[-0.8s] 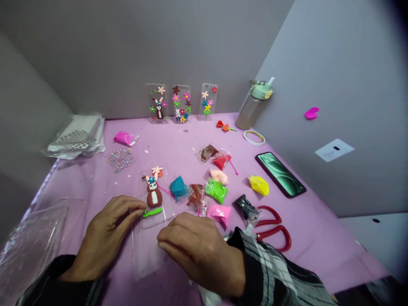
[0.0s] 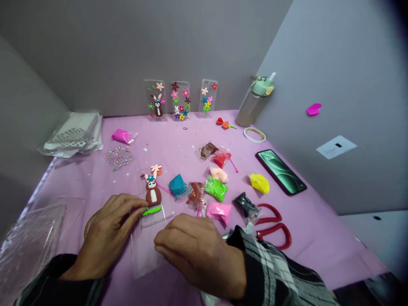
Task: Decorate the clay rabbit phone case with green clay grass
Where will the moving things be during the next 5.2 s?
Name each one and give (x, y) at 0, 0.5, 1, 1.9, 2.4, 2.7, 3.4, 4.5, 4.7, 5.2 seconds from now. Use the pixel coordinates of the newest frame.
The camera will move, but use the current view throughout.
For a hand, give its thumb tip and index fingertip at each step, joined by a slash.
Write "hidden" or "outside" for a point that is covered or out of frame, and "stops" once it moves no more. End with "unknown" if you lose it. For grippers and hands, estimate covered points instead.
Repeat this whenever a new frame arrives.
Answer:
small green clay piece: (146, 209) (145, 207) (147, 209) (142, 207) (144, 209) (145, 211) (149, 215) (157, 222) stops
left hand: (146, 210)/(150, 207) (143, 209)/(146, 208) (148, 211)/(150, 207) (138, 212)/(142, 208) (162, 232)/(166, 227) (161, 234)/(165, 231) (146, 217)/(146, 215) (155, 223)/(158, 221) (157, 224)/(162, 220) (157, 224)/(159, 223)
right hand: (159, 246)/(156, 251) (159, 245)/(156, 250) (160, 246)/(157, 252) (159, 242)/(154, 247) (159, 229)/(159, 219) (155, 231)/(158, 223) (164, 224)/(163, 223) (160, 222)/(159, 221) (156, 231)/(159, 226) (156, 220)/(162, 226)

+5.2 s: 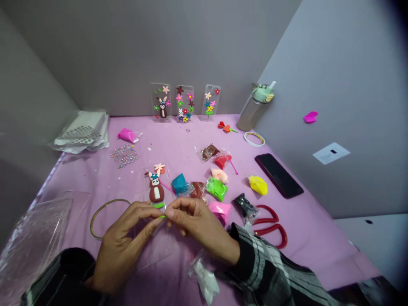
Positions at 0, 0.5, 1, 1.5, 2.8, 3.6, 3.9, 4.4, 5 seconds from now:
small green clay piece: (163, 216) (156, 209) hidden hidden (153, 208) (165, 216) (162, 218) (162, 219) (154, 211)
left hand: (161, 218)/(163, 217) (153, 211)/(156, 209) (159, 217)/(165, 216) (154, 215)/(164, 207) (148, 213)/(152, 213) (158, 217)/(163, 213) (157, 218)/(163, 215) (157, 222)/(162, 221) (151, 216)/(156, 217)
right hand: (162, 212)/(166, 220) (168, 208)/(170, 211) (169, 200)/(166, 204) (168, 201)/(166, 204) (178, 197)/(169, 190) (162, 214)/(153, 200) (160, 216)/(152, 200) (162, 224)/(157, 207) (159, 215)/(155, 214)

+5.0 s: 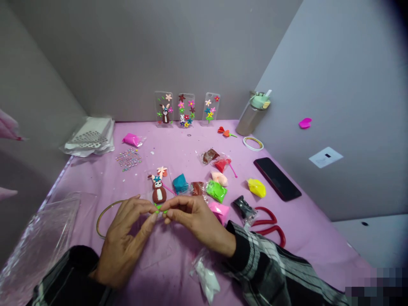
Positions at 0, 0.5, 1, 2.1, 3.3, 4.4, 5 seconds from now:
small green clay piece: (158, 211) (145, 205) (143, 205) (154, 205) (152, 205) hidden (158, 211)
left hand: (155, 215)/(160, 216) (144, 208)/(146, 207) (142, 204)/(145, 217) (151, 207)/(157, 205) (151, 207)/(154, 206) (155, 210)/(160, 211) (157, 211)/(158, 213)
right hand: (163, 214)/(159, 213) (172, 198)/(175, 201) (172, 196)/(176, 207) (166, 202)/(164, 205) (166, 201)/(169, 207) (155, 216)/(152, 207) (159, 211)/(158, 213)

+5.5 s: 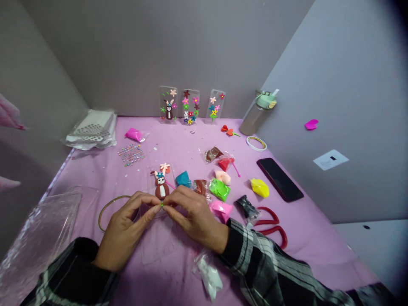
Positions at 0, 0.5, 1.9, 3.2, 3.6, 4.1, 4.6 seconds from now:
small green clay piece: (161, 206) (167, 199) (162, 204) (163, 201) (163, 201) (162, 202) (158, 202)
left hand: (161, 205)/(160, 206) (152, 201)/(151, 207) (160, 206)/(160, 209) (152, 200)/(152, 204) stops
right hand: (164, 206)/(163, 209) (168, 201)/(168, 202) (162, 208)/(161, 210) (164, 201)/(166, 203) (164, 201)/(167, 203) (164, 201)/(166, 204) (161, 205)/(161, 203)

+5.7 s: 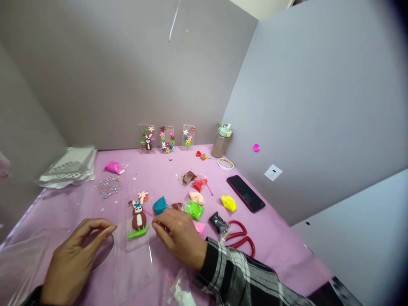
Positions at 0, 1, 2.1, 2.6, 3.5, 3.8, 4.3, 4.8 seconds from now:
left hand: (113, 227)/(109, 228) (124, 228)/(122, 233) (114, 221)/(111, 238) (122, 227)/(120, 234) (125, 231)/(126, 231) (124, 233)/(126, 232) (126, 233)/(125, 235) (128, 234)/(128, 236)
right hand: (154, 224)/(152, 230) (151, 227)/(148, 234) (152, 226)/(148, 232) (152, 227)/(148, 233) (150, 230)/(147, 234) (150, 231)/(146, 234) (149, 232)/(145, 237) (148, 234)/(145, 238)

